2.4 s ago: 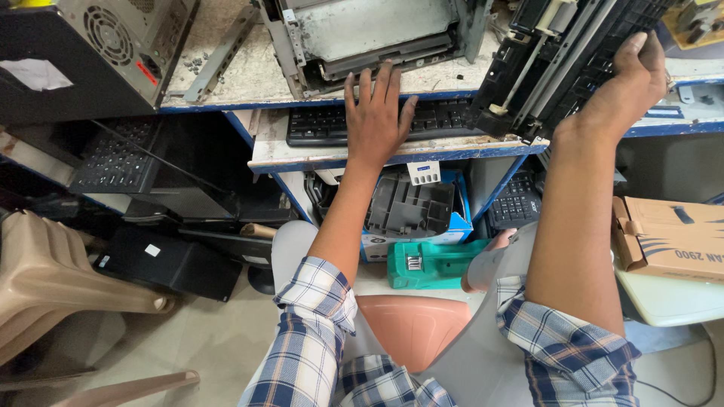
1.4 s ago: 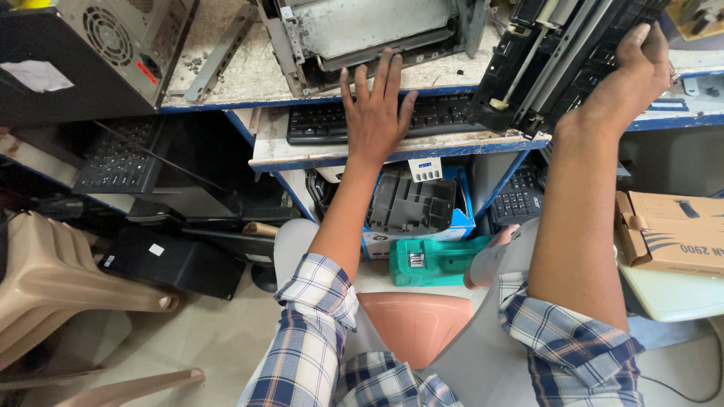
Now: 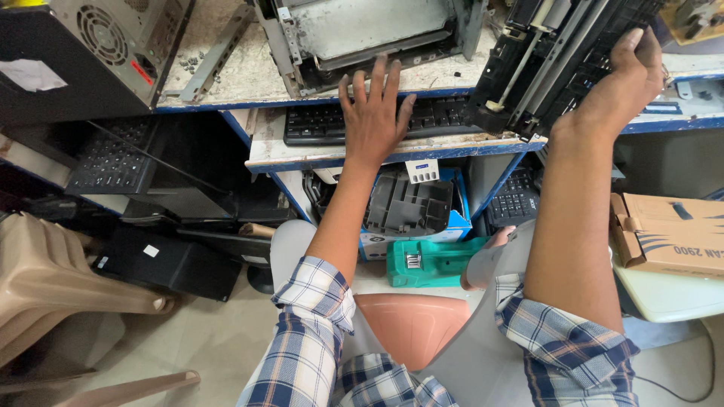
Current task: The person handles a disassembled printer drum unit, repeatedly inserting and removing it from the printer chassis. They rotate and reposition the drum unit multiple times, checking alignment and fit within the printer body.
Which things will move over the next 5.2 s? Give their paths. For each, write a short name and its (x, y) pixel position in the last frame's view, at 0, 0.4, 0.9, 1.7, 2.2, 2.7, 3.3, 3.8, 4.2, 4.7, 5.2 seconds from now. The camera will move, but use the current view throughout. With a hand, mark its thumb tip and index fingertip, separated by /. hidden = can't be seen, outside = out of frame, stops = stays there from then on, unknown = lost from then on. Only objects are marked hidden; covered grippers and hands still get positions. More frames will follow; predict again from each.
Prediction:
black printer roller assembly (drum unit): (557, 59) (557, 59) (558, 62) (558, 62) (560, 63) (559, 63) (555, 59) (568, 50) (612, 40) (610, 47) (596, 50)
left hand: (414, 96)/(395, 62) (413, 96)/(393, 66) (412, 95)/(394, 69) (413, 94)/(394, 67) (413, 94)/(394, 67) (414, 94)/(395, 69) (413, 95)/(395, 67) (424, 111)/(415, 73) (433, 104)/(424, 71) (475, 116)/(474, 65) (471, 135)/(485, 62)
right hand: (636, 28)/(632, 9) (636, 30)/(629, 8) (640, 28)/(633, 8) (637, 29)/(633, 8) (638, 30)/(636, 10) (638, 27)/(635, 7) (633, 32)/(628, 11) (640, 31)/(635, 13) (682, 41)/(677, 24) (697, 40)/(687, 25) (678, 42)/(669, 24)

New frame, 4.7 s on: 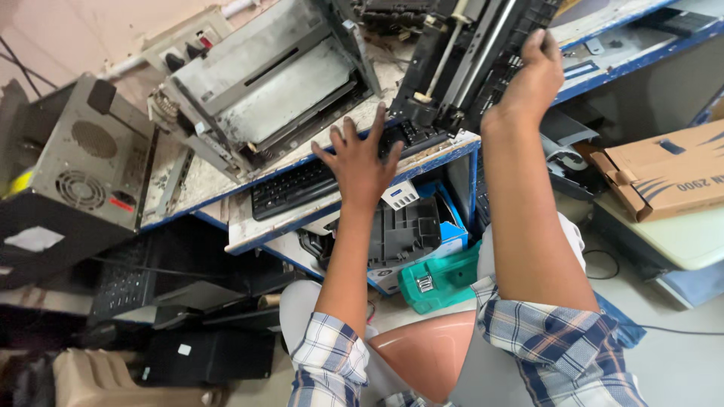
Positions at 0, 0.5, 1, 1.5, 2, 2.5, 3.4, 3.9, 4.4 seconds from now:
black printer roller assembly (drum unit): (481, 54) (475, 59) (496, 25) (416, 52) (337, 106) (314, 125) (322, 160) (336, 138) (326, 114)
left hand: (401, 145)/(381, 108) (407, 160)/(391, 101) (397, 147)/(349, 97) (313, 178)/(304, 172) (312, 177)/(323, 164) (324, 175)/(334, 166) (288, 184)/(318, 173) (295, 158)/(327, 167) (262, 184)/(292, 180)
right hand: (540, 28)/(531, 17) (531, 32)/(519, 20) (546, 28)/(530, 12) (464, 33)/(445, 18) (370, 91)/(367, 73) (336, 107)/(330, 95) (325, 149)/(328, 66) (334, 118)/(363, 46) (338, 84)/(384, 44)

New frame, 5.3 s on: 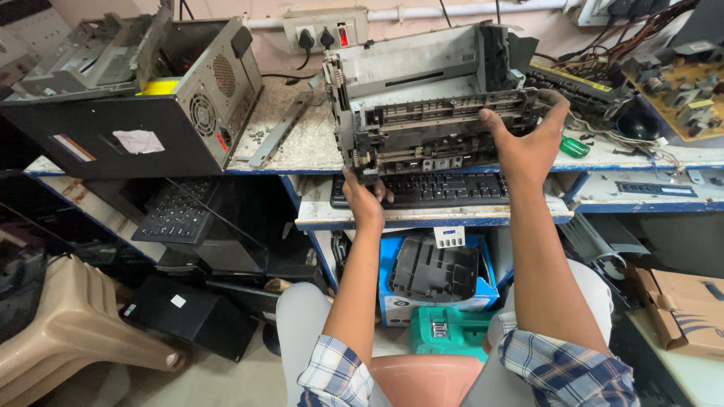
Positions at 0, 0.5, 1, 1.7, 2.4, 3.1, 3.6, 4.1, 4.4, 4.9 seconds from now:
black printer roller assembly (drum unit): (447, 136) (444, 135) (439, 131) (432, 141) (437, 132) (438, 132) (441, 136) (446, 141) (450, 147) (455, 143)
left hand: (343, 168)/(370, 171) (339, 169)/(352, 172) (359, 170)/(350, 165) (358, 185)/(345, 177) (365, 178)/(349, 173) (376, 186)/(352, 174) (380, 186)/(354, 176) (373, 186)/(353, 173) (374, 185)/(357, 172) (383, 187)/(364, 176)
right hand: (482, 114)/(540, 98) (483, 133)/(530, 101) (492, 131)/(518, 126) (484, 137)/(504, 129) (485, 132)/(509, 132) (486, 131)/(506, 130) (486, 132)/(512, 128) (495, 149)/(528, 132) (500, 160)/(527, 154) (514, 154)/(540, 141)

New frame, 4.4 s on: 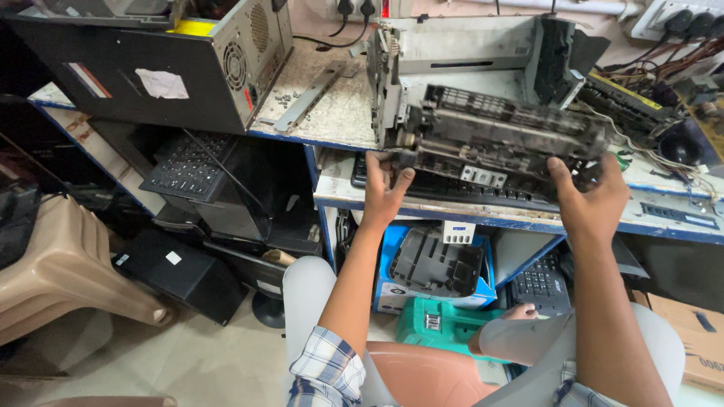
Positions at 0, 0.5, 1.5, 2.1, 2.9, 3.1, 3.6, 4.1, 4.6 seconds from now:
black printer roller assembly (drum unit): (500, 141) (507, 138) (499, 128) (496, 128) (455, 123) (458, 118) stops
gray metal printer chassis: (473, 66) (473, 66) (473, 66) (473, 66) (452, 58) (455, 54) (461, 54) (456, 55) (473, 53)
left hand: (411, 170)/(393, 153) (419, 174)/(400, 159) (414, 171)/(394, 155) (414, 171)/(391, 150) (390, 152)/(360, 136) (423, 151)/(368, 131) (491, 168)/(553, 75) (494, 174)/(553, 78) (490, 178)/(550, 85)
right hand: (552, 164)/(581, 162) (567, 159)/(599, 149) (556, 147)/(586, 131) (552, 143)/(580, 134) (530, 152)/(548, 134) (531, 149)/(553, 126) (529, 149)/(547, 119) (533, 146)/(530, 131) (532, 153)/(533, 143)

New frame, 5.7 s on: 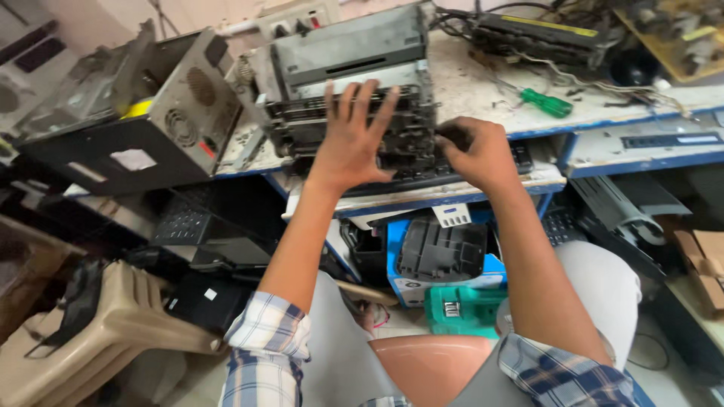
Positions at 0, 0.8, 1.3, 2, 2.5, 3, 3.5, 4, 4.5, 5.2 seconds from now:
black printer roller assembly (drum unit): (351, 130) (351, 128) (353, 131) (352, 132) (362, 137) (376, 142) (380, 136) (371, 137) (374, 138) (378, 137)
gray metal printer chassis: (345, 68) (346, 66) (347, 66) (347, 67) (354, 67) (369, 70) (372, 69) (365, 68) (369, 70) (371, 70)
left hand: (392, 179)/(396, 89) (387, 176)/(398, 86) (282, 145)/(261, 136) (290, 141)/(279, 140) (296, 146)/(277, 145) (313, 168)/(290, 156) (321, 175)/(305, 160) (314, 169)/(292, 151) (324, 158)/(295, 145) (329, 171)/(295, 147)
right hand: (440, 143)/(439, 133) (407, 162)/(434, 123) (406, 161)/(433, 120) (401, 156)/(431, 122) (416, 141)/(433, 121) (434, 144)/(465, 133) (435, 139)/(465, 128) (411, 177)/(462, 128) (426, 166)/(458, 123) (429, 165)/(467, 121)

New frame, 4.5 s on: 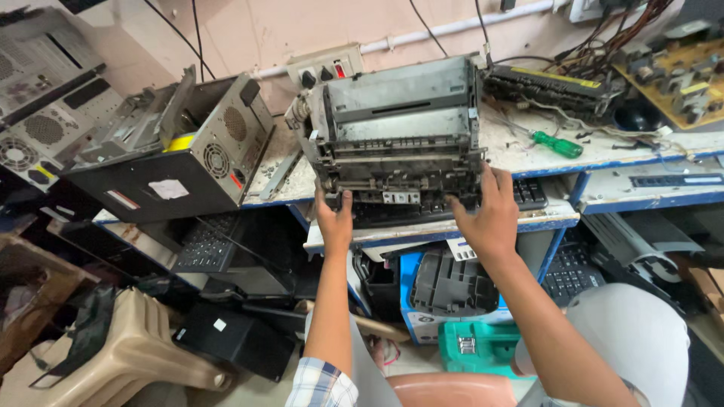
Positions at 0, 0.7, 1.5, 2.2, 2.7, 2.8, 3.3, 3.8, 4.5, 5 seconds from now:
left hand: (350, 189)/(322, 177) (355, 202)/(323, 178) (355, 203)/(325, 180) (383, 215)/(344, 189) (452, 202)/(445, 114) (455, 198)/(446, 115) (451, 207)/(434, 135) (438, 208)/(435, 132) (432, 205)/(433, 130) (434, 208)/(429, 132)
right hand: (451, 199)/(483, 160) (454, 198)/(491, 158) (456, 194)/(494, 157) (456, 194)/(491, 163) (467, 201)/(492, 156) (466, 201)/(489, 157) (459, 216)/(481, 176) (459, 212)/(483, 171) (453, 209)/(480, 186) (477, 195)/(478, 186)

